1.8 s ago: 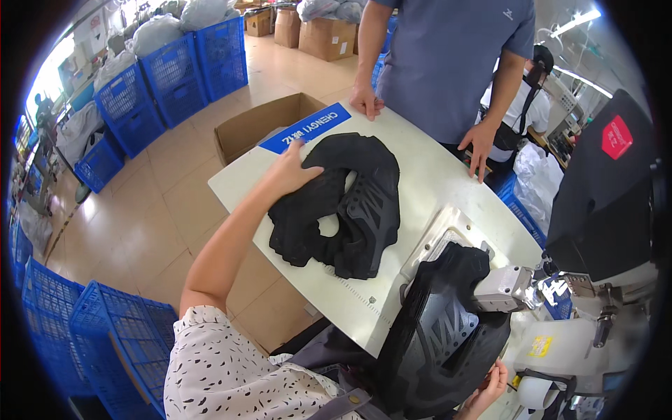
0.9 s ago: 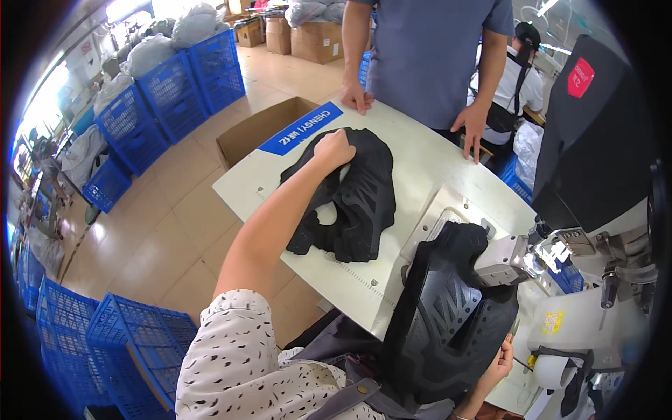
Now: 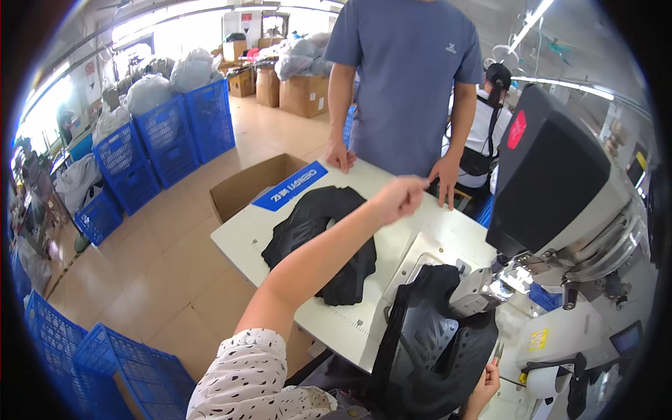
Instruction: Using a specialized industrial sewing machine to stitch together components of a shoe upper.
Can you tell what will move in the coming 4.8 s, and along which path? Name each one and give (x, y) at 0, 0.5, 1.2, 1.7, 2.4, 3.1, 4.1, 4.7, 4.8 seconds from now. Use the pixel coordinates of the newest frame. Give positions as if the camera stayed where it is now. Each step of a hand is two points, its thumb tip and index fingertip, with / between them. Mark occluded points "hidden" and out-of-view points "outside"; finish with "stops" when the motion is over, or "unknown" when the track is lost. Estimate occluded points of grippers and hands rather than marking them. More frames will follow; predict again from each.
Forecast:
black shoe upper with eyelets: (441, 344) (441, 344) (445, 353) (448, 352) (453, 344) (467, 331) (480, 310) stops
left hand: (425, 182)/(412, 190) (411, 351)/(405, 345) (416, 349)/(407, 347) (408, 322)/(384, 352) (452, 311)/(463, 314) (469, 301)/(479, 300) (478, 293)/(478, 296) (469, 278)/(468, 285) (467, 287)/(463, 296)
right hand: (483, 367)/(482, 364) (466, 371)/(490, 352) (475, 364)/(505, 351) (489, 365)/(497, 345) (507, 341)/(510, 323) (506, 346)/(514, 328) (514, 326)/(518, 311) (498, 326)/(497, 320) (488, 328)/(488, 324)

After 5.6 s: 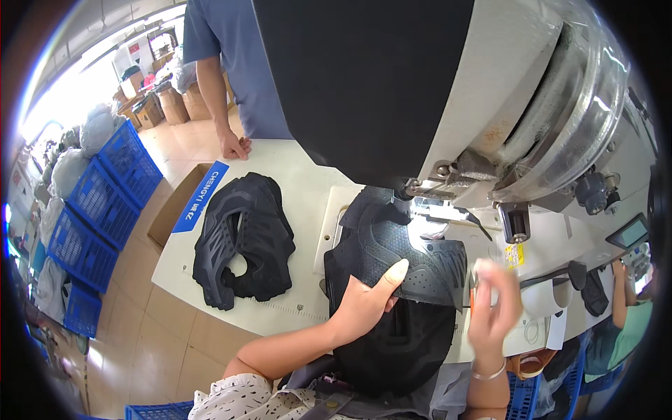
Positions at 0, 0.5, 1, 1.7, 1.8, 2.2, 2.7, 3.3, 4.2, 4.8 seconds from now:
black shoe upper with eyelets: (404, 250) (414, 251) (413, 247) (412, 246) (411, 246) (410, 250) (398, 255) (405, 248) (409, 249) (405, 225)
left hand: (404, 263)/(399, 280) (402, 258)/(396, 270) (398, 249)/(393, 263) (394, 242)/(392, 249) (393, 238)/(391, 245) (386, 227)/(388, 244) (399, 284)/(402, 291) (385, 277)/(395, 271) (358, 262)/(360, 264) (361, 212)/(363, 217)
right hand: (484, 284)/(486, 269) (481, 241)/(479, 226) (479, 240)/(478, 224) (477, 244)/(474, 228) (476, 243)/(473, 228) (472, 257)/(471, 238) (464, 229)/(468, 205) (503, 246)/(489, 235) (480, 281)/(475, 269) (478, 238)/(470, 230)

